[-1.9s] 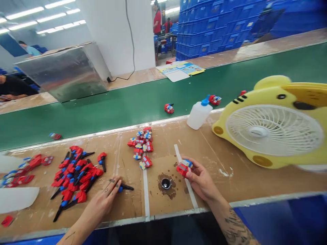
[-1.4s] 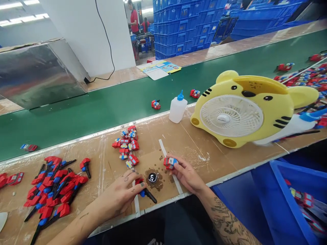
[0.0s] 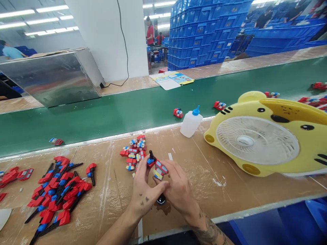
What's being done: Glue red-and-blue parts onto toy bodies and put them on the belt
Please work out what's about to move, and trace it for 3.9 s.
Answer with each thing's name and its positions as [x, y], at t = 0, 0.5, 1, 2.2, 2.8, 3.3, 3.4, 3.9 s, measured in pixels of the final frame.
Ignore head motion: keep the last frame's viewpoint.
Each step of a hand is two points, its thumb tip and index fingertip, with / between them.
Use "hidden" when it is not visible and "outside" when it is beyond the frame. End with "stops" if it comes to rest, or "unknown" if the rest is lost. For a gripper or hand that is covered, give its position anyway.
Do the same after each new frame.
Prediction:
red-and-blue part with black rod: [151, 161] [140, 112] [136, 118] [167, 113] stops
red toy body with blue and yellow details: [160, 170] [138, 117] [135, 120] [168, 116] stops
red-and-blue part with black rod: [91, 171] [91, 171] [91, 171] [110, 200] [126, 204] [152, 208] [151, 207] [152, 179]
red toy body with blue and yellow details: [141, 156] [143, 156] [152, 156] [177, 180] [179, 178] [180, 181] [179, 181] [172, 178]
left hand: [161, 175]/[154, 155] [147, 118]/[144, 115] [141, 122]/[138, 118] [107, 212]/[111, 196] [119, 210]/[132, 203] [152, 211]/[163, 214] [151, 210]/[163, 214] [157, 188]/[157, 173]
right hand: [160, 175]/[158, 161] [146, 159]/[143, 150] [146, 160]/[147, 150] [183, 201]/[172, 173] [188, 191]/[182, 173] [193, 193]/[187, 173] [192, 193]/[187, 173] [181, 192]/[176, 169]

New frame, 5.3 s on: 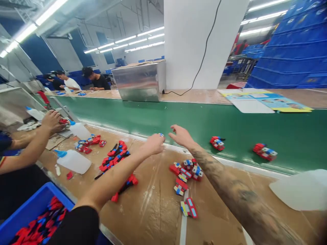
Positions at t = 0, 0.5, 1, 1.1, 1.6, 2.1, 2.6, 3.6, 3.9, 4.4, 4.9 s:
red-and-blue part with black rod: hidden [120, 160] [140, 179] [146, 185] outside [195, 227] [203, 197] [200, 133] [211, 134] stops
red toy body with blue and yellow details: [161, 136] [181, 141] outside outside outside outside [219, 222] [198, 136] [211, 137] stops
red-and-blue part with black rod: hidden hidden hidden hidden hidden hidden hidden hidden [136, 182] [141, 191] [164, 210]
red toy body with blue and yellow details: hidden hidden hidden hidden hidden hidden hidden [248, 206] outside outside outside
left hand: [166, 146]/[165, 142] [118, 166]/[119, 162] unknown
right hand: [171, 135]/[171, 130] [174, 146]/[173, 140] outside outside outside outside outside/[264, 240] [228, 209]/[229, 190] outside/[249, 222] outside/[241, 232] outside

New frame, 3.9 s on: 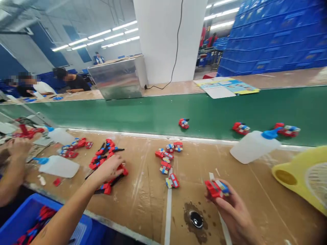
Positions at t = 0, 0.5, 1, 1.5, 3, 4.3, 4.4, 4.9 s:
red-and-blue part with black rod: [122, 169] [127, 176] [151, 187] [186, 218] [208, 191] [180, 119] [222, 122] [222, 122]
red toy body with blue and yellow details: [217, 189] [210, 195] [223, 207] [247, 220] [219, 209] [180, 123] [226, 125] [226, 125]
red toy body with blue and yellow details: hidden hidden hidden hidden hidden [190, 154] [201, 159] [218, 185]
left hand: [125, 166]/[129, 160] [131, 177]/[133, 176] [138, 189]/[143, 185] [153, 202]/[164, 200] [203, 196]/[202, 184] [183, 124]/[180, 120] [172, 128]/[170, 123] [113, 168]/[112, 163]
right hand: [216, 194]/[213, 179] [209, 202]/[208, 187] [218, 217]/[216, 197] [238, 226]/[236, 207] [219, 214]/[207, 198] [194, 163]/[193, 146] [206, 170]/[203, 154] [225, 191]/[216, 176]

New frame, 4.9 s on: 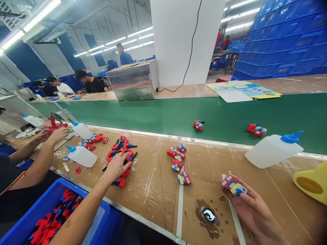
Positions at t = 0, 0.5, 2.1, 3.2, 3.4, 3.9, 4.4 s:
red-and-blue part with black rod: [128, 159] [156, 179] [185, 202] [184, 119] [187, 124] [197, 126] [197, 126]
red toy body with blue and yellow details: [234, 186] [226, 190] [222, 208] [187, 123] [190, 125] [197, 130] [197, 130]
red toy body with blue and yellow details: hidden hidden [184, 147] [184, 147] [184, 147] [234, 174] [223, 177]
left hand: [129, 162]/[128, 157] [155, 185]/[165, 190] [206, 208]/[219, 205] [196, 125]/[192, 118] [194, 125]/[191, 124] [177, 131]/[175, 127] [131, 143]/[128, 143]
right hand: [241, 191]/[231, 177] [249, 201]/[239, 183] [265, 233]/[252, 202] [195, 139]/[195, 128] [186, 152]/[180, 144] [230, 177]/[227, 166] [222, 183]/[221, 171]

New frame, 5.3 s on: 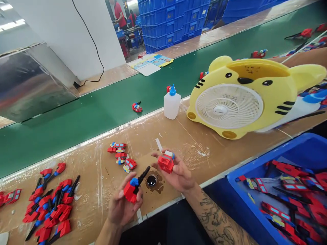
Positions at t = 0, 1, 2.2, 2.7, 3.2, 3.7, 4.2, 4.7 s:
red-and-blue part with black rod: [133, 189] [147, 190] [132, 164] [99, 137] [112, 109] [103, 115] stops
red toy body with blue and yellow details: [167, 161] [185, 152] [153, 165] [109, 146] [116, 112] [110, 116] stops
red toy body with blue and yellow details: [130, 165] [130, 165] [130, 165] [130, 165] [130, 165] [144, 139] [159, 147] [159, 148]
left hand: [124, 191]/[134, 178] [139, 196]/[156, 195] [142, 167]/[143, 155] [134, 148]/[132, 133] [126, 109]/[124, 109] [109, 125]/[105, 119] [64, 201]/[59, 199] [72, 182]/[69, 180]
right hand: [174, 171]/[163, 153] [187, 156]/[184, 144] [158, 172]/[155, 160] [134, 147]/[122, 141] [130, 168]/[125, 156] [141, 145]/[138, 134] [158, 150]/[155, 141] [160, 150]/[156, 142]

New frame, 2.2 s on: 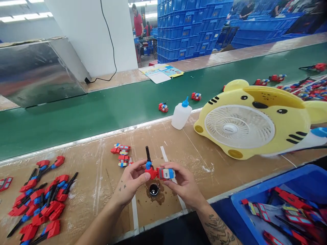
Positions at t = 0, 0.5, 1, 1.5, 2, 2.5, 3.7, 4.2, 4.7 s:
red-and-blue part with black rod: [150, 169] [138, 138] [130, 110] [174, 100] stops
red toy body with blue and yellow details: [166, 174] [128, 148] [126, 113] [125, 116] stops
red-and-blue part with black rod: hidden hidden hidden hidden hidden hidden [96, 200] [100, 193] [156, 202]
red toy body with blue and yellow details: [132, 170] [132, 170] [132, 170] [150, 144] [164, 156] [164, 156] [166, 157] [179, 176] [186, 175]
left hand: [150, 173]/[150, 161] [144, 152]/[142, 137] [135, 111]/[133, 111] [116, 124]/[114, 118] [59, 196]/[53, 193] [69, 177]/[67, 174] [102, 194]/[101, 192] [96, 195]/[103, 186] [143, 202]/[157, 204]
right hand: [165, 181]/[164, 168] [143, 151]/[133, 143] [134, 172]/[129, 158] [148, 150]/[145, 138] [165, 157]/[161, 147] [167, 158]/[162, 149] [170, 160]/[164, 149] [187, 183]/[172, 160] [191, 180]/[180, 164]

